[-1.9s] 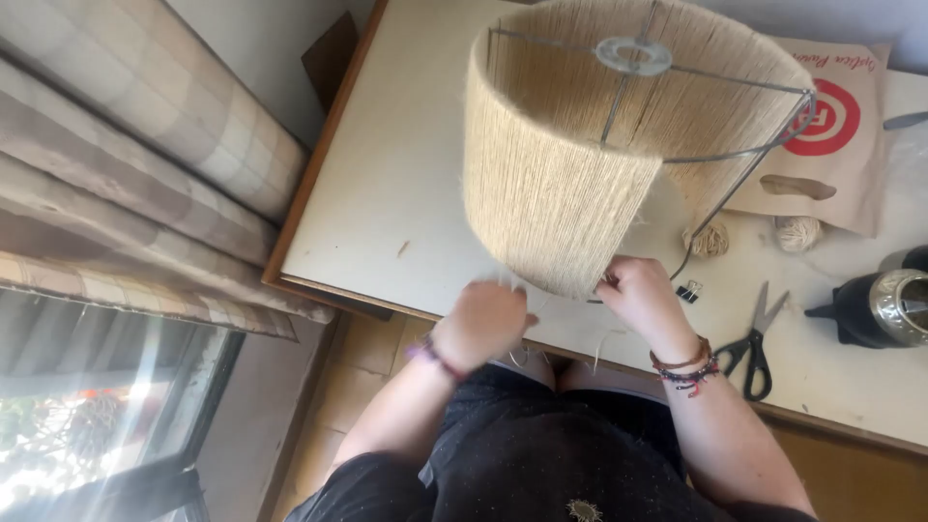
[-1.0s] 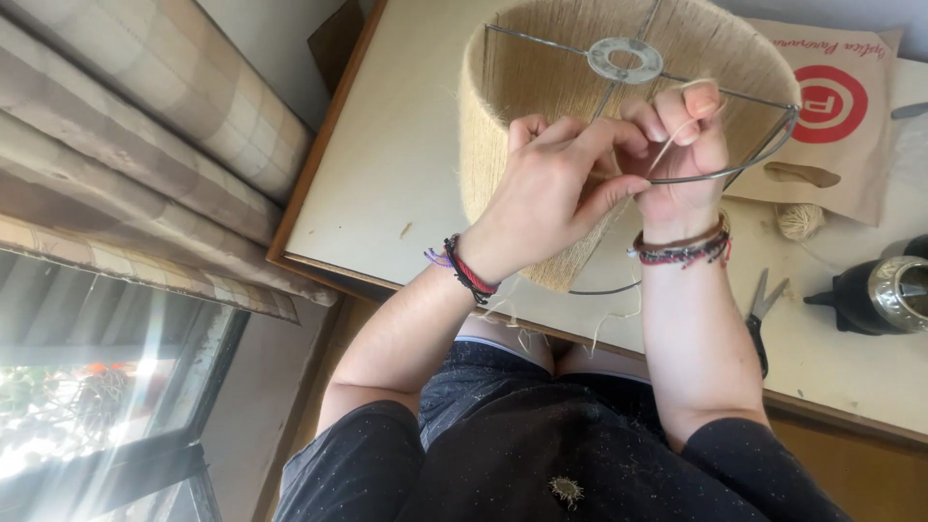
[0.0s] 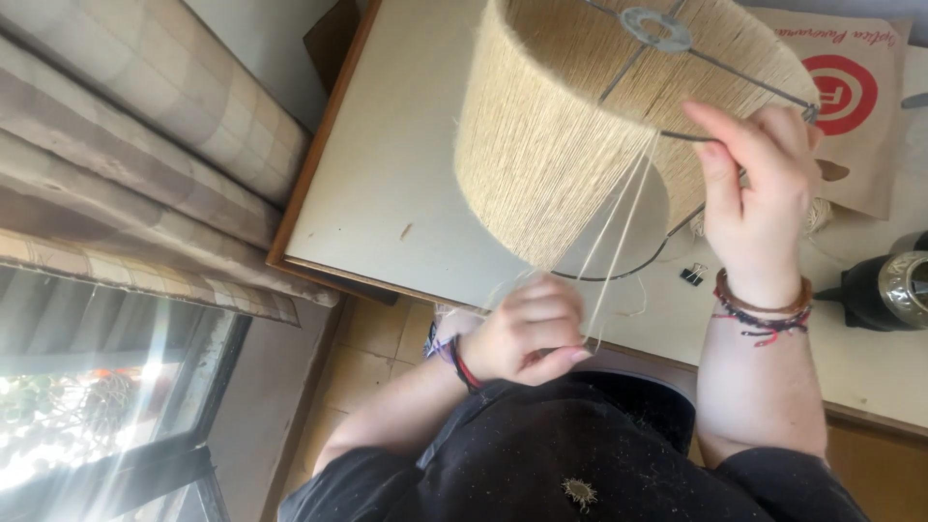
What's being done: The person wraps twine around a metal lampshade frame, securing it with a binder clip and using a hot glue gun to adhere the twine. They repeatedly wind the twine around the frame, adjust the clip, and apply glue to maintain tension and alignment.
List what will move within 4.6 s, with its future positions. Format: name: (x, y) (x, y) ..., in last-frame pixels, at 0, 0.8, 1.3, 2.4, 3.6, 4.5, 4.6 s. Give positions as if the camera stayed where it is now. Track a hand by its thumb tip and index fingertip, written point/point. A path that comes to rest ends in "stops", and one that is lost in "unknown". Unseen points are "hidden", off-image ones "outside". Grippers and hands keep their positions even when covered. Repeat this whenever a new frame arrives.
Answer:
twine-wrapped metal lampshade frame: (624, 116) (625, 105) (611, 83) (619, 89) (637, 102) stops
left hand: (585, 351)/(568, 353) (585, 268)/(572, 303) (593, 235)/(584, 276) (594, 228)/(597, 255) (581, 254)/(565, 258) (648, 159)/(648, 154) (649, 155)/(645, 151)
right hand: (708, 138)/(692, 105) (754, 125)/(743, 132) (708, 288)/(693, 258) (662, 200)/(644, 190) (582, 233)/(594, 241) (720, 87)/(690, 106) (707, 99)/(686, 77)

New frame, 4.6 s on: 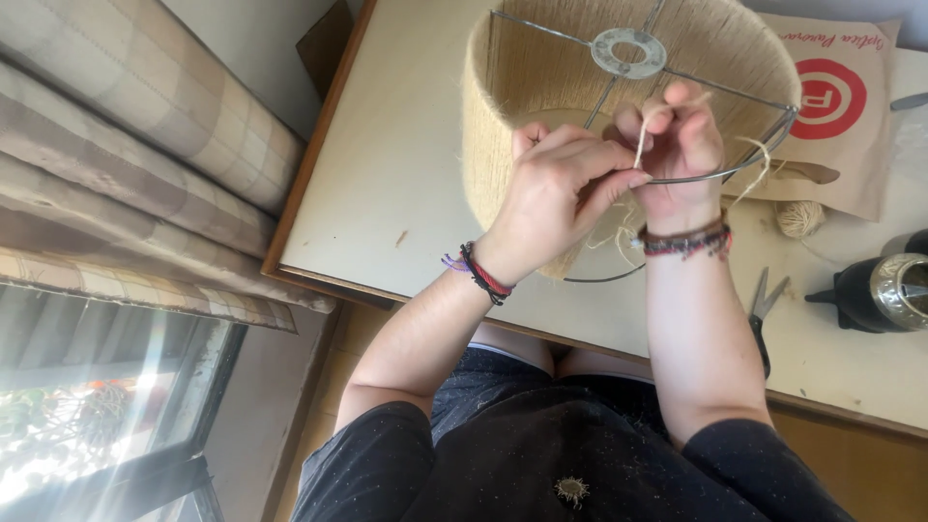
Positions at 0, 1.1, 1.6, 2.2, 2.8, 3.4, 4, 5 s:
twine-wrapped metal lampshade frame: (624, 119) (632, 119) (644, 107) (636, 106) (636, 109) (630, 105) (647, 111) (647, 106)
left hand: (641, 176)/(636, 171) (563, 273)/(564, 271) (587, 250)/(591, 270) (591, 253)/(592, 278) (593, 255)/(594, 279) (594, 237)/(601, 254) (590, 255)/(591, 268) (665, 161)/(661, 154)
right hand: (697, 119)/(676, 98) (669, 117)/(673, 123) (645, 310)/(634, 316) (791, 76)/(875, 20) (858, 107)/(835, 122) (700, 292)/(726, 269) (622, 213)/(618, 219) (592, 257)/(610, 268)

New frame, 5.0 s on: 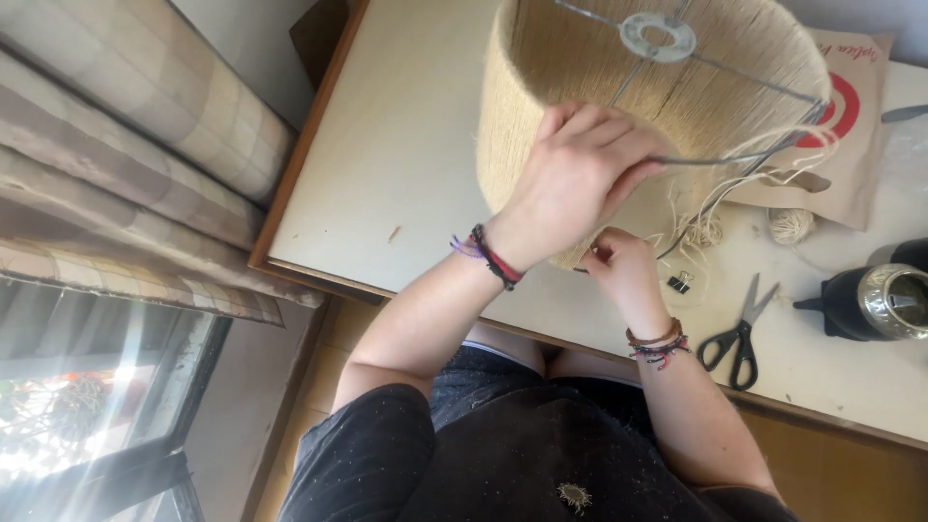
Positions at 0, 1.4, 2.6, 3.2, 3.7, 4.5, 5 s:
twine-wrapped metal lampshade frame: (645, 104) (656, 112) (651, 103) (650, 108) (661, 102) (659, 112) (659, 121)
left hand: (663, 161)/(658, 153) (602, 364)/(594, 357) (592, 238)/(602, 243) (593, 239)/(587, 242) (561, 250)/(568, 222) (678, 185)/(675, 160) (666, 162)/(657, 173)
right hand: (584, 255)/(602, 267) (730, 124)/(750, 98) (657, 326)/(635, 305) (629, 206)/(621, 204) (603, 241)/(612, 254) (762, 101)/(733, 112) (696, 245)/(698, 240)

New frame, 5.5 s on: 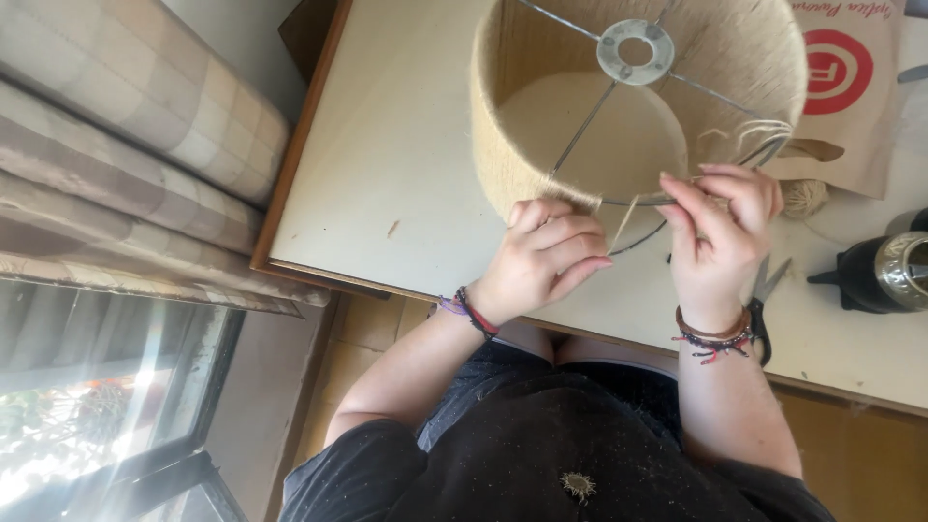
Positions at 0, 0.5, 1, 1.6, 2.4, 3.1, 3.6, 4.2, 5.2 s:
twine-wrapped metal lampshade frame: (635, 101) (624, 103) (624, 104) (627, 101) (604, 79) (611, 100) (611, 100) (611, 100) (592, 112)
black binder clip: (668, 258) (668, 258) (713, 224) (563, 213) stops
ball of beige twine: (713, 208) (713, 208) (713, 208) (713, 208) (645, 205) (577, 169) (635, 136) (618, 302) (693, 289)
left hand: (608, 259)/(604, 248) (606, 249)/(611, 240) (605, 251)/(607, 242) (586, 269)/(585, 260) (620, 223)/(632, 213) (594, 271)/(606, 268) (675, 182)/(653, 85) (631, 314)/(643, 288) (578, 251)/(583, 245)
right hand: (663, 194)/(665, 180) (719, 250)/(725, 236) (727, 231)/(736, 239) (770, 187)/(790, 154) (640, 226)/(670, 194) (620, 169)/(613, 161) (616, 212)/(631, 167) (841, 269)/(808, 268) (667, 301)/(694, 269)

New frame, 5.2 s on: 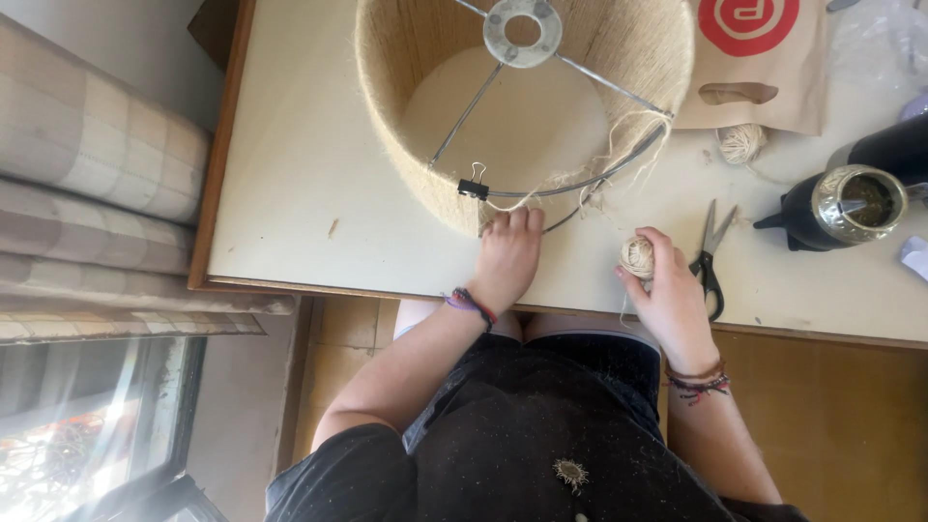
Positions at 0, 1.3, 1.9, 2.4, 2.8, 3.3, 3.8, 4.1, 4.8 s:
twine-wrapped metal lampshade frame: (522, 84) (544, 69) (524, 104) stops
ball of beige twine: (641, 255) (489, 117) (506, 133) (575, 114) (628, 340) (546, 260) (655, 331) (577, 308) (639, 265)
left hand: (528, 230)/(532, 224) (537, 238)/(545, 225) (507, 211)/(510, 189) (550, 152)/(570, 78) (623, 357)/(658, 316) (558, 276)/(559, 237) (653, 344)/(674, 305) (576, 320)/(575, 294) (599, 283)/(602, 250)
right hand: (618, 271)/(641, 235) (574, 161)/(544, 140) (503, 130)/(478, 109) (555, 198)/(596, 100) (691, 242)/(629, 285) (721, 257)/(717, 291) (700, 245)/(656, 244) (646, 185)/(612, 184) (614, 272)/(621, 234)

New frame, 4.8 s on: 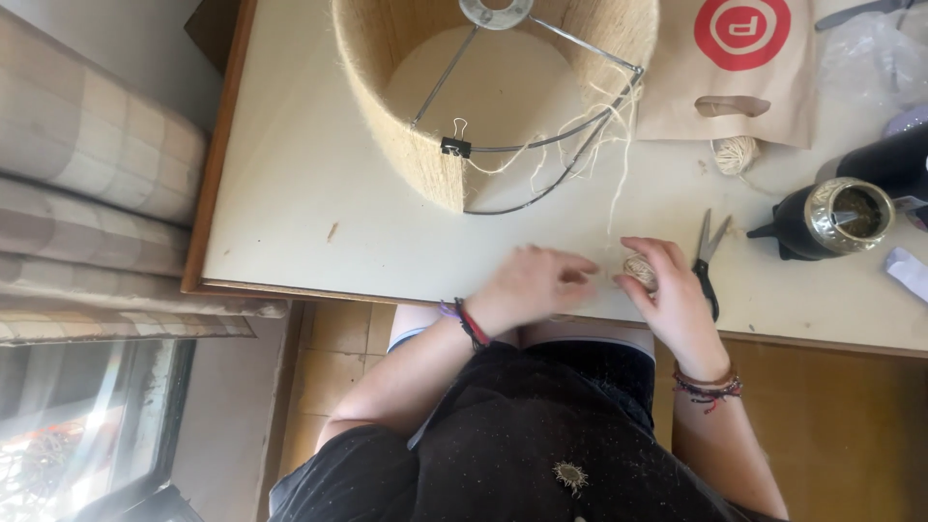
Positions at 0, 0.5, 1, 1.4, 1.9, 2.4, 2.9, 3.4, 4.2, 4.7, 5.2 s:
ball of beige twine: (639, 273) (675, 260) (613, 232) (536, 158) (514, 141) (511, 142) (561, 102) (637, 317) (664, 232) (562, 254) (515, 152)
left hand: (601, 290)/(603, 258) (616, 285)/(629, 288) (525, 201)/(522, 207) (529, 189)/(544, 176) (515, 234)/(524, 230) (546, 261)/(559, 261) (569, 119)/(553, 71) (624, 328)/(662, 310) (501, 248)/(505, 237) (515, 214)/(519, 210) (515, 226)/(524, 222)
right hand: (614, 280)/(621, 242) (647, 265)/(689, 221) (584, 263)/(606, 211) (519, 222)/(534, 170) (566, 181)/(549, 152) (497, 163)/(506, 137) (608, 110)/(556, 77) (675, 202)/(579, 211) (640, 230)/(659, 206) (552, 294)/(538, 253) (535, 278)/(530, 248)

